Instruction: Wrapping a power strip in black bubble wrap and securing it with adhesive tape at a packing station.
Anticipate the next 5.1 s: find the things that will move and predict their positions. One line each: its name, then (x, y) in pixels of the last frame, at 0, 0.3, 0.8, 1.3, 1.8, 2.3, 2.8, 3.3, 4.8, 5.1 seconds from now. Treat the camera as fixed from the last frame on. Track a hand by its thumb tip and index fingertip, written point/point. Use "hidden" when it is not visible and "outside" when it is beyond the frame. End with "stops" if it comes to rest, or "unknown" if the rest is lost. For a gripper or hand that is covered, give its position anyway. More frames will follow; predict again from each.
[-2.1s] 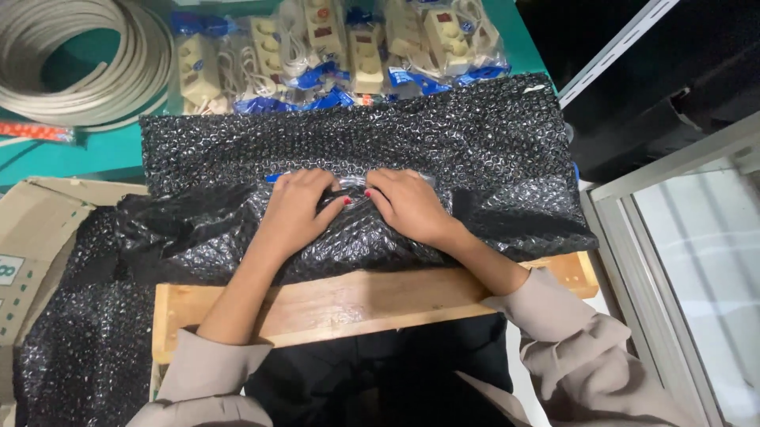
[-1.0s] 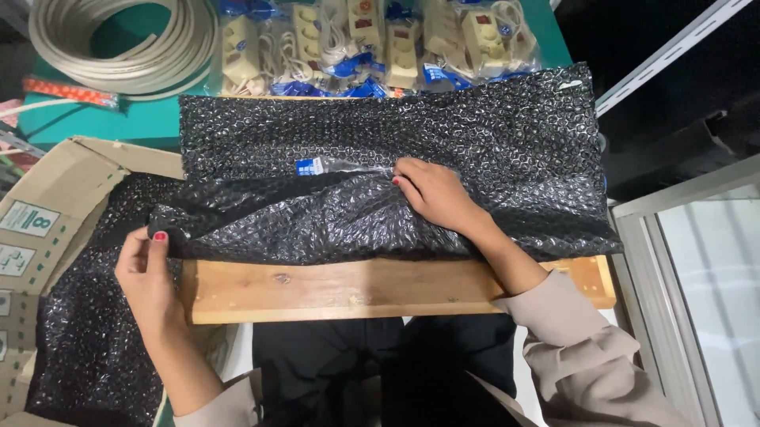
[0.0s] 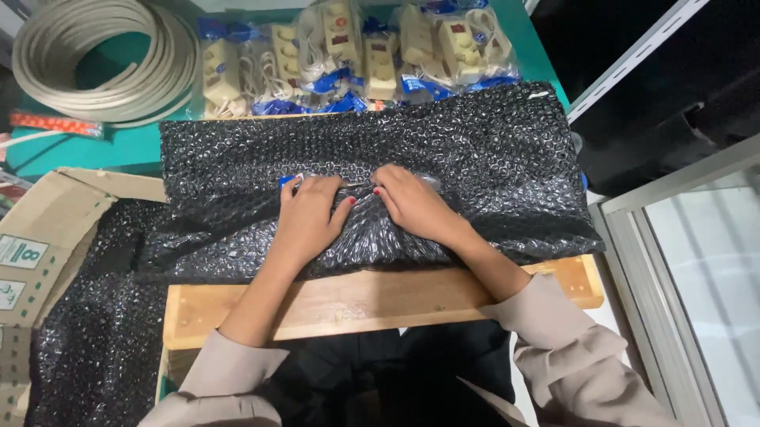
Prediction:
black bubble wrap sheet: (370, 190) (370, 189) (369, 192) (368, 202) (373, 201) stops
bagged power strip with blue label: (360, 189) (361, 188) hidden hidden hidden (366, 199) (369, 204) hidden (364, 201) (366, 201)
left hand: (348, 200)/(344, 188) (343, 192)/(340, 196) (342, 188)/(338, 195) (339, 196)/(338, 203) (347, 200)/(349, 196) (368, 200)/(366, 197) (369, 198)/(369, 198) (338, 184)/(337, 191) (376, 217)/(365, 200) (367, 207)/(366, 203)
right hand: (377, 189)/(377, 192) (380, 190)/(370, 184) (382, 186)/(373, 183) (380, 194)/(383, 198) (380, 196)/(385, 199) (381, 193)/(385, 197) (384, 193)/(391, 200) (388, 191)/(379, 190) (384, 192)/(373, 187) (385, 188)/(372, 181)

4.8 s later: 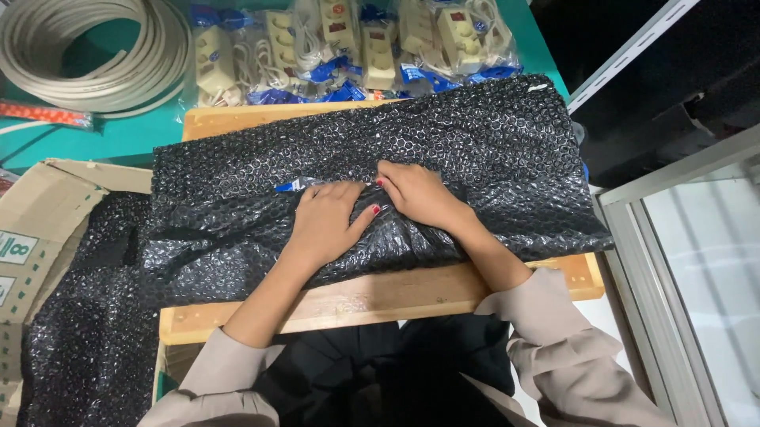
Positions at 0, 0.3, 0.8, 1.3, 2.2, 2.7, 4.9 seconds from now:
black bubble wrap sheet: (374, 192) (375, 191) (375, 193) (377, 194) (377, 229) (377, 234) hidden
bagged power strip with blue label: (362, 190) (364, 190) (366, 191) (369, 188) (382, 276) (384, 285) hidden
left hand: (375, 206)/(363, 189) (366, 196)/(365, 192) (367, 189)/(368, 196) (372, 190)/(370, 189) (379, 290)/(368, 294) (411, 315)/(380, 299) unknown
right hand: (384, 181)/(372, 175) (384, 177)/(370, 170) (384, 180)/(374, 177) (389, 177)/(385, 183) (402, 283)/(411, 277) (404, 287)/(422, 292) outside

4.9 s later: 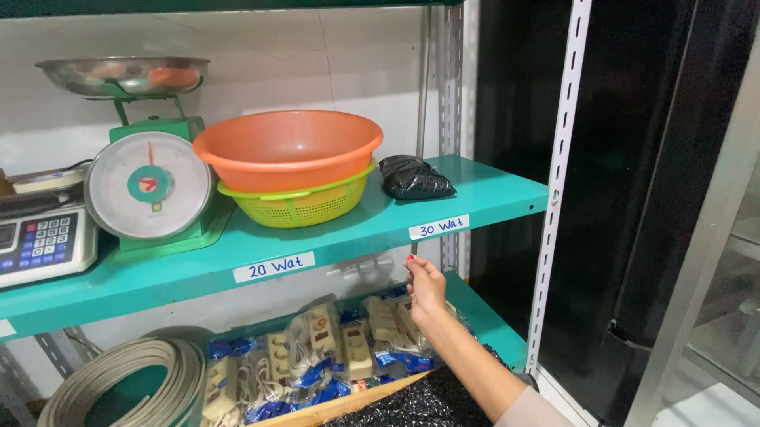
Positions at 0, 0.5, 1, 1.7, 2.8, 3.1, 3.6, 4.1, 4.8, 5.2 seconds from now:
piece of clear adhesive tape: (413, 249) (413, 246) outside hidden hidden hidden outside outside outside outside
right hand: (407, 260)/(405, 261) (416, 249)/(414, 252) outside outside outside outside outside outside outside outside

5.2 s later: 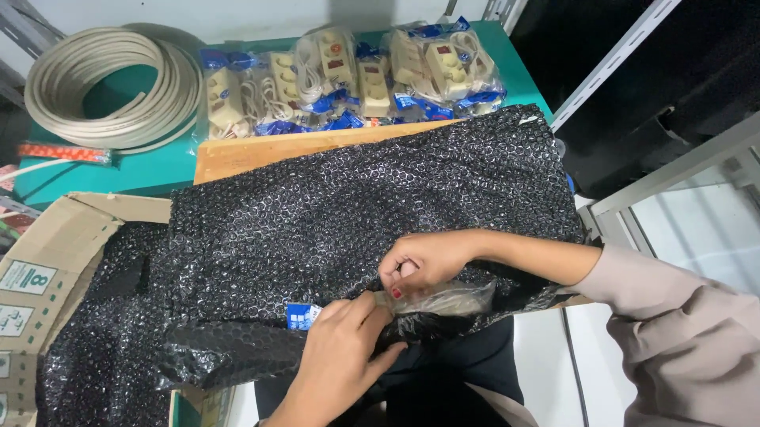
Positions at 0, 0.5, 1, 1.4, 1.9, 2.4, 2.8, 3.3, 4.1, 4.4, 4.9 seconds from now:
black bubble wrap sheet: (368, 237) (369, 235) (369, 235) (371, 236) (372, 238) (379, 242) (378, 240) (376, 236) (371, 225) stops
bagged power strip with blue label: (395, 305) (396, 298) (397, 297) (396, 297) (394, 291) (393, 288) (386, 277) (367, 251) hidden hidden (371, 235)
left hand: (404, 346)/(391, 317) (404, 341)/(394, 307) (404, 336)/(404, 290) (406, 335)/(410, 287) (403, 328)/(400, 293) (399, 328)/(393, 290) (400, 321)/(389, 274) (296, 282)/(302, 230) (256, 220)/(247, 201) (358, 255)/(349, 226) (357, 257)/(350, 223)
right hand: (391, 296)/(400, 301) (395, 302)/(397, 304) (398, 303)/(383, 286) (401, 296)/(390, 288) (403, 257)/(384, 247) (410, 325)/(393, 278) (427, 332)/(378, 253) (426, 282)/(395, 241) (409, 246)/(387, 221) (408, 250)/(371, 224) (391, 306)/(371, 229)

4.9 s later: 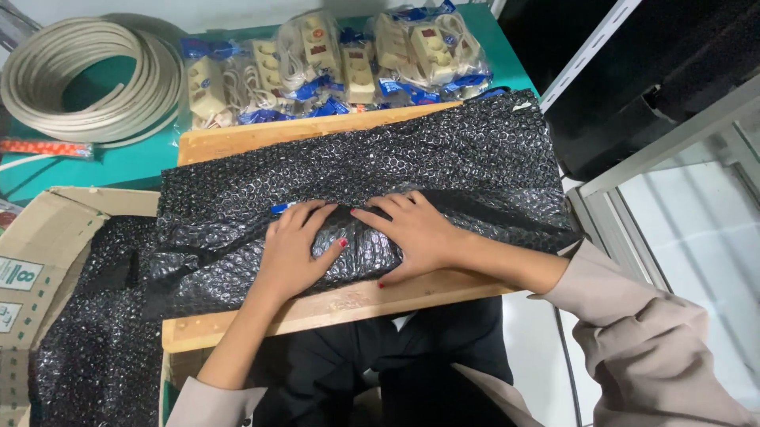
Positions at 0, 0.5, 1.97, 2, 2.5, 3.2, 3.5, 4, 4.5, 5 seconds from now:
black bubble wrap sheet: (359, 206) (362, 210) (363, 206) (363, 207) (367, 204) (364, 209) (363, 211) (363, 214) (371, 244) (370, 245)
left hand: (343, 242)/(336, 208) (287, 240)/(285, 218) (281, 213)/(275, 214) (282, 214)/(275, 215) (288, 217)/(270, 184) (383, 242)/(354, 209) (381, 243)/(354, 214) (380, 248)/(353, 216) (355, 266)/(339, 247) (314, 242)/(308, 210)
right hand: (377, 289)/(356, 213) (387, 255)/(380, 203) (411, 181)/(414, 186) (411, 180)/(414, 185) (409, 174)/(410, 170) (337, 158)/(334, 137) (332, 143)/(324, 126) (331, 143)/(326, 134) (337, 291)/(336, 208) (351, 298)/(330, 239)

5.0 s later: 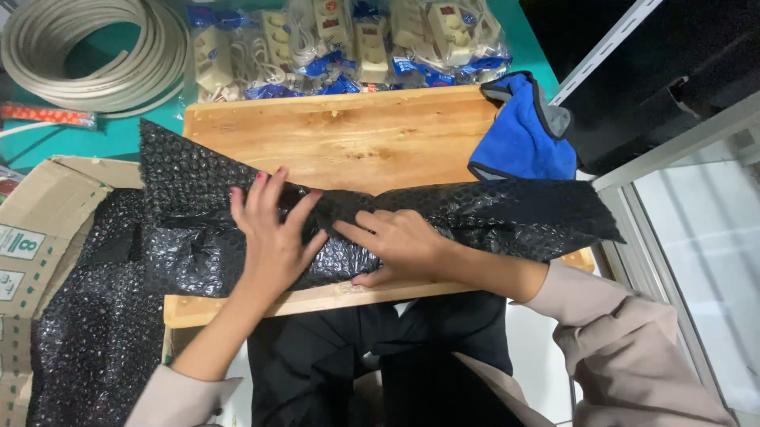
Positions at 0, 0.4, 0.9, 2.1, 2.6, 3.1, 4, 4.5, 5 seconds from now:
black bubble wrap sheet: (378, 232) (382, 235) (380, 236) (360, 237) (366, 241) (371, 242) (356, 239) stops
left hand: (320, 227)/(316, 193) (286, 238)/(306, 226) (235, 238)/(237, 227) (357, 315)/(352, 200) (334, 286)/(365, 230) (332, 285)/(361, 228) (371, 280)/(362, 234) (369, 277)/(370, 244) (367, 278)/(375, 261)
right hand: (357, 285)/(338, 225) (357, 285)/(339, 233) (356, 285)/(341, 239) (354, 288)/(352, 255) (445, 231)/(412, 202) (495, 221)/(486, 213) (400, 251)/(387, 241) (404, 269)/(391, 260) (409, 280)/(394, 270)

